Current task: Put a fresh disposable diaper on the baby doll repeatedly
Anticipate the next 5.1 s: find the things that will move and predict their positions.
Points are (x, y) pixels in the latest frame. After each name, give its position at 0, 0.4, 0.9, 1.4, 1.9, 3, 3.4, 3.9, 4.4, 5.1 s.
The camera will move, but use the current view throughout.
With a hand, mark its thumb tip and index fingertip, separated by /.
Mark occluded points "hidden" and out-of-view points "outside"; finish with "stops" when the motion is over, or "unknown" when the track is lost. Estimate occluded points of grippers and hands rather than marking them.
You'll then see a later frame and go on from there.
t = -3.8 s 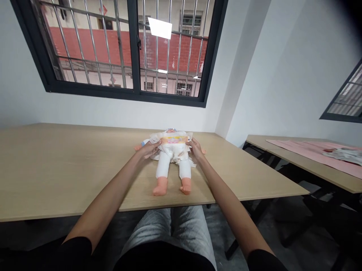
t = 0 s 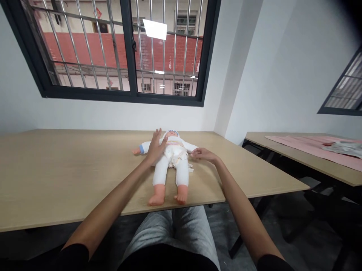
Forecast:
left hand: (169, 138)/(164, 130) (193, 154)/(190, 160) (192, 158)/(190, 156) (192, 152)/(188, 155) (191, 151)/(188, 153) (186, 149)/(185, 152) (189, 149)/(190, 146) (199, 158)/(193, 150) (197, 157)/(197, 151) (201, 166)/(198, 158)
right hand: (193, 156)/(195, 153) (188, 165)/(187, 160) (193, 153)/(194, 148) (193, 153)/(191, 147) (194, 152)/(192, 146) (198, 147)/(200, 146) (199, 145)/(203, 147) (199, 144)/(203, 146) (195, 144)/(200, 145) (199, 145)/(203, 143)

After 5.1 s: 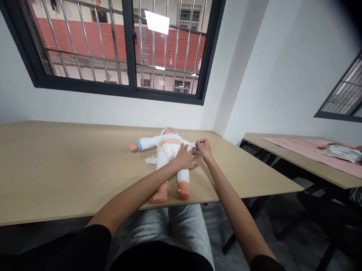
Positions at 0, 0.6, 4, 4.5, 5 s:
right hand: (197, 143)/(201, 142) (198, 143)/(203, 142) (207, 149)/(207, 146) (205, 150)/(206, 149) (205, 151)/(206, 150)

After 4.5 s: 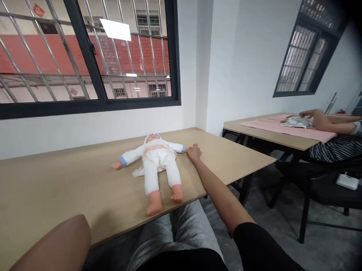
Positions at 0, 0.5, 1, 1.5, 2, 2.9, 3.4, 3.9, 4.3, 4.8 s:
right hand: (191, 148)/(192, 146) (191, 149)/(192, 147) (191, 148)/(192, 147) (190, 149)/(192, 147) (190, 149)/(192, 147) (190, 149)/(191, 148) (190, 147)/(191, 148) (190, 147)/(192, 147) (180, 140)/(180, 137) (140, 175)/(142, 173)

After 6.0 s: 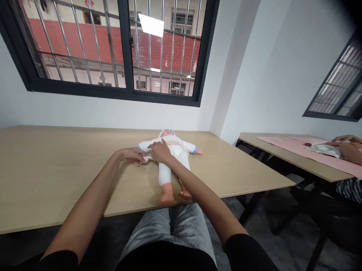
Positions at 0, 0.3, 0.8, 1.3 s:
left hand: (147, 164)/(143, 160) (141, 160)/(143, 159) (143, 157)/(145, 157) (151, 143)/(149, 144)
right hand: (151, 152)/(149, 149) (147, 156)/(151, 157) (153, 149)/(153, 151) (156, 150)/(159, 141)

